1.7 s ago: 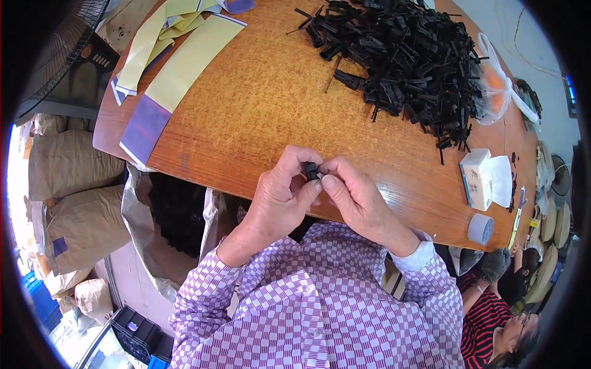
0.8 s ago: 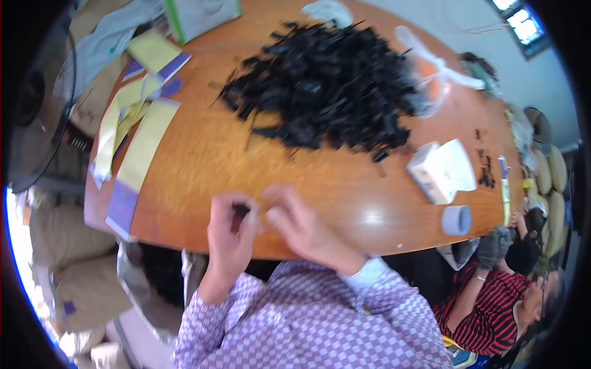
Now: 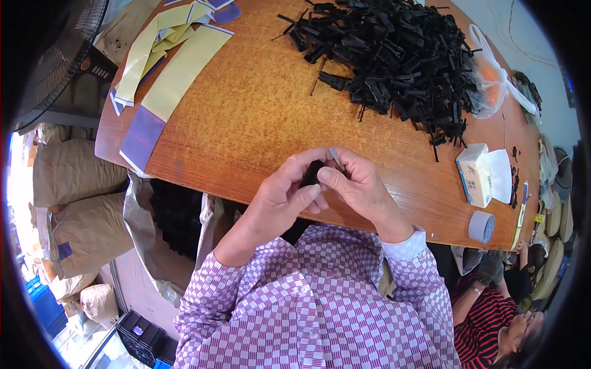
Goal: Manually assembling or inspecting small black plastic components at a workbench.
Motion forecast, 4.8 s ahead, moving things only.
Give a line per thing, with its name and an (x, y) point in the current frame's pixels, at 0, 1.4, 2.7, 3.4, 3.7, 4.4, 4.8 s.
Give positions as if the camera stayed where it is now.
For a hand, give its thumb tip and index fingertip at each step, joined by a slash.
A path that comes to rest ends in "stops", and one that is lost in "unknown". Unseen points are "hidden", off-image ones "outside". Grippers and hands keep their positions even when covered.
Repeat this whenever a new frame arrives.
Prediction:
small metal blade tool: (335, 158) hidden (297, 150) (328, 138) (322, 135) (286, 151) (257, 151)
black plastic clip: (312, 173) (282, 181) (271, 171) (269, 177) (280, 193) (266, 171) hidden
black plastic clip: (334, 81) (325, 85) (286, 149) (283, 137) (304, 154) (271, 150) (246, 156)
left hand: (317, 183)/(326, 154) (279, 146)/(290, 155) (298, 157)/(295, 132) (274, 135)/(283, 123) (296, 149)/(302, 129) (283, 162)/(279, 139) (250, 162)/(242, 146)
right hand: (321, 171)/(313, 166) (335, 91)/(344, 87) (298, 152)/(292, 136) (312, 148)/(306, 138) (315, 147)/(308, 144) (289, 155)/(286, 158) (260, 153)/(259, 152)

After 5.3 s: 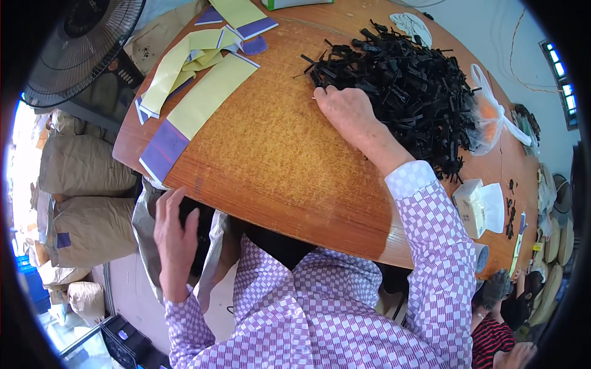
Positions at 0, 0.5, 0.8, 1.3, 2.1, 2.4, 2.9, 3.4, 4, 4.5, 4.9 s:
small metal blade tool: (314, 98) (314, 107) (314, 114) (305, 156) (308, 169) (310, 163) (313, 152) (306, 154) (294, 156) (326, 124) (350, 100)
black plastic clip: hidden hidden (307, 128) (300, 168) (302, 171) (295, 160) (296, 172) (291, 172) (289, 159) (266, 155) (286, 185)
left hand: (194, 212)/(185, 189) (287, 194)/(287, 163) (291, 182)/(278, 136) (309, 185)/(301, 151) (308, 180)/(302, 163) (303, 171)/(299, 153) (289, 169)/(302, 147) (298, 182)/(304, 155) (292, 166)/(293, 142) (265, 150)/(270, 143) (288, 151)/(296, 157)
right hand: (335, 105)/(327, 97) (345, 110)/(335, 101) (305, 128)/(304, 126) (298, 164)/(295, 169) (310, 172)/(308, 175) (317, 164)/(312, 166) (307, 161)/(298, 158) (297, 162)/(293, 167) (296, 156)/(286, 151) (312, 106)/(309, 91) (338, 111)/(331, 105)

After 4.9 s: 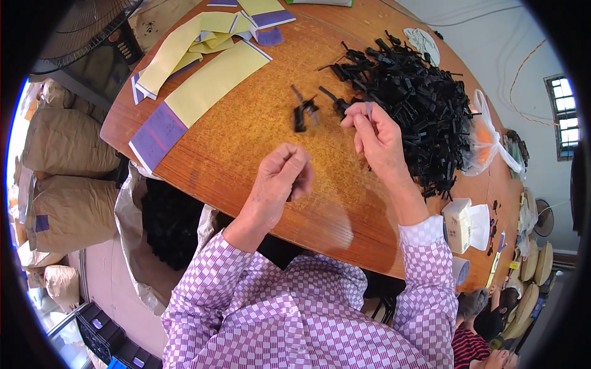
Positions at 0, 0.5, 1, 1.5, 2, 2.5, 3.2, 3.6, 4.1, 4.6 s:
small metal blade tool: (368, 110) (365, 176) (331, 169) (319, 158) (359, 166) (363, 165) (304, 161) hidden hidden hidden
black plastic clip: (294, 187) (315, 190) (306, 177) (307, 182) (307, 187) (317, 214) hidden hidden hidden hidden
black plastic clip: (341, 107) (338, 157) (319, 163) (312, 160) (320, 156) (343, 181) (301, 159) (213, 177) hidden hidden
black plastic clip: (299, 119) (291, 132) (291, 132) (291, 132) (291, 132) (291, 132) (291, 132) (291, 132) (300, 118) (293, 109)
black plastic clip: (309, 105) (303, 116) (303, 116) (303, 116) (303, 116) (303, 116) (303, 116) (303, 116) (303, 116) (306, 99)
left hand: (300, 153)/(306, 160) (332, 150)/(341, 147) (329, 173)/(325, 153) (315, 166)/(316, 149) (320, 152)/(326, 135) (344, 182)/(350, 159) (300, 170)/(303, 143) (221, 186)/(220, 164) (218, 178)/(217, 161) (296, 121)/(281, 95)
right hand: (354, 118)/(348, 112) (357, 181)/(348, 173) (338, 171)/(333, 170) (320, 164)/(316, 163) (344, 170)/(338, 164) (350, 177)/(340, 169) (308, 161)/(294, 157) (279, 163)/(282, 144) (305, 135)/(315, 129) (304, 116)/(308, 115)

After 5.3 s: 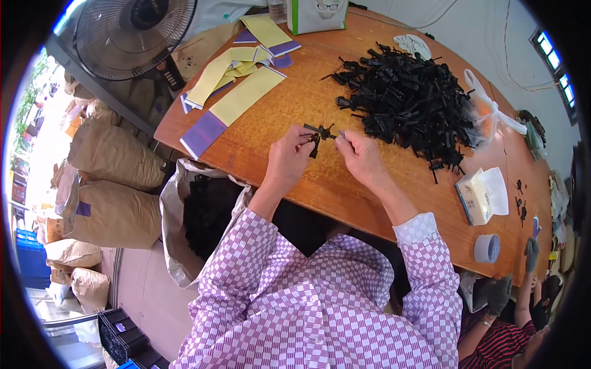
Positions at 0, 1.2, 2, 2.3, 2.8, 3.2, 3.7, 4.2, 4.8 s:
small metal blade tool: (343, 135) hidden hidden hidden (320, 231) (320, 225) (343, 223) (337, 222) (320, 224)
black plastic clip: (314, 146) (313, 173) (325, 246) (315, 224) (313, 232) (317, 227) (304, 225) (319, 235) (315, 224)
black plastic clip: (325, 133) (362, 145) stops
left hand: (312, 145)/(308, 134) (310, 175)/(309, 172) (324, 241)/(328, 237) (325, 235)/(326, 215) (319, 239)/(318, 224) (315, 231)/(318, 218) (300, 221)/(312, 204) (323, 241)/(334, 221) (314, 230)/(321, 211)
right hand: (339, 139)/(344, 149) (322, 177)/(322, 175) (335, 243)/(330, 235) (335, 220)/(332, 217) (322, 235)/(321, 234) (322, 229)/(321, 230) (332, 227)/(324, 223) (326, 228)/(321, 224) (323, 226)/(315, 217)

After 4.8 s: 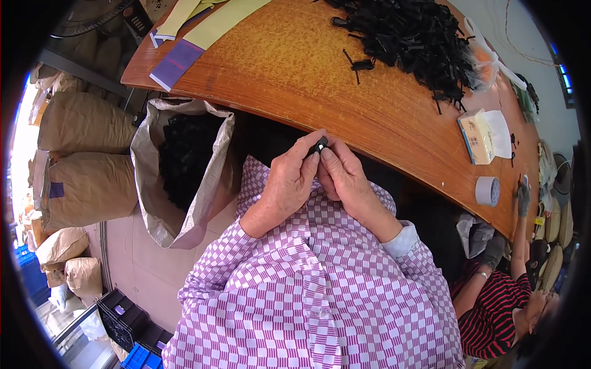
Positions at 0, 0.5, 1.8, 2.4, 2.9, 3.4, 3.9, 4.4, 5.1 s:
small metal blade tool: (320, 148) hidden (327, 143) (323, 141) (347, 142) (346, 140) (327, 143) (355, 104) (389, 57)
black plastic clip: (317, 147) (212, 133) hidden hidden hidden hidden hidden hidden hidden
black plastic clip: (363, 65) (363, 65) (318, 141) (316, 144) (309, 139) (327, 156) (321, 142) (320, 140) hidden
left hand: (315, 154)/(322, 131) (217, 145)/(219, 123) (329, 155)/(326, 130) (319, 154)/(320, 132) (308, 137)/(315, 115) (331, 166)/(342, 140) (323, 150)/(329, 126) (323, 148)/(327, 128) (323, 118)/(324, 116)
right hand: (326, 150)/(313, 141) (345, 99)/(345, 83) (333, 147)/(329, 147) (322, 147)/(319, 148) (333, 149)/(329, 146) (333, 153)/(328, 150) (333, 145)/(318, 140) (333, 135)/(323, 132) (384, 63)/(378, 68)

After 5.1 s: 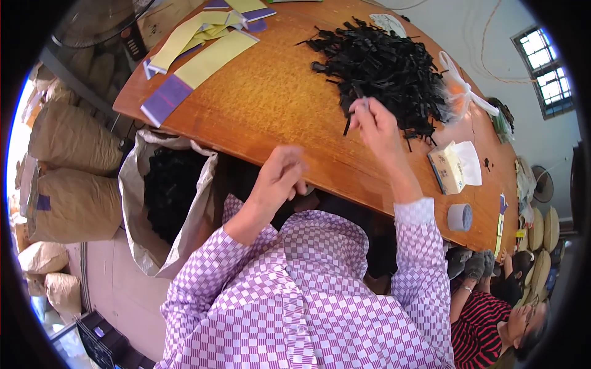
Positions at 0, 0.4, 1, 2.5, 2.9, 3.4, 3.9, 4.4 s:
small metal blade tool: (366, 103) (329, 173) (328, 181) (338, 182) (333, 180) (308, 183) (295, 176) hidden
black plastic clip: (355, 107) (306, 170) (314, 191) (306, 190) (314, 192) (304, 182) (294, 174) hidden
left hand: (302, 163)/(302, 160) (322, 184)/(313, 157) (315, 202)/(320, 172) (305, 187)/(316, 171) (317, 201)/(326, 179) (304, 191)/(311, 170) (292, 184)/(299, 163) (169, 164)/(166, 143)
right hand: (360, 109)/(355, 113) (319, 180)/(317, 183) (315, 191)/(319, 192) (326, 186)/(320, 184) (321, 188)/(314, 186) (316, 184)/(302, 176) (299, 177)/(290, 166) (370, 105)/(373, 98)

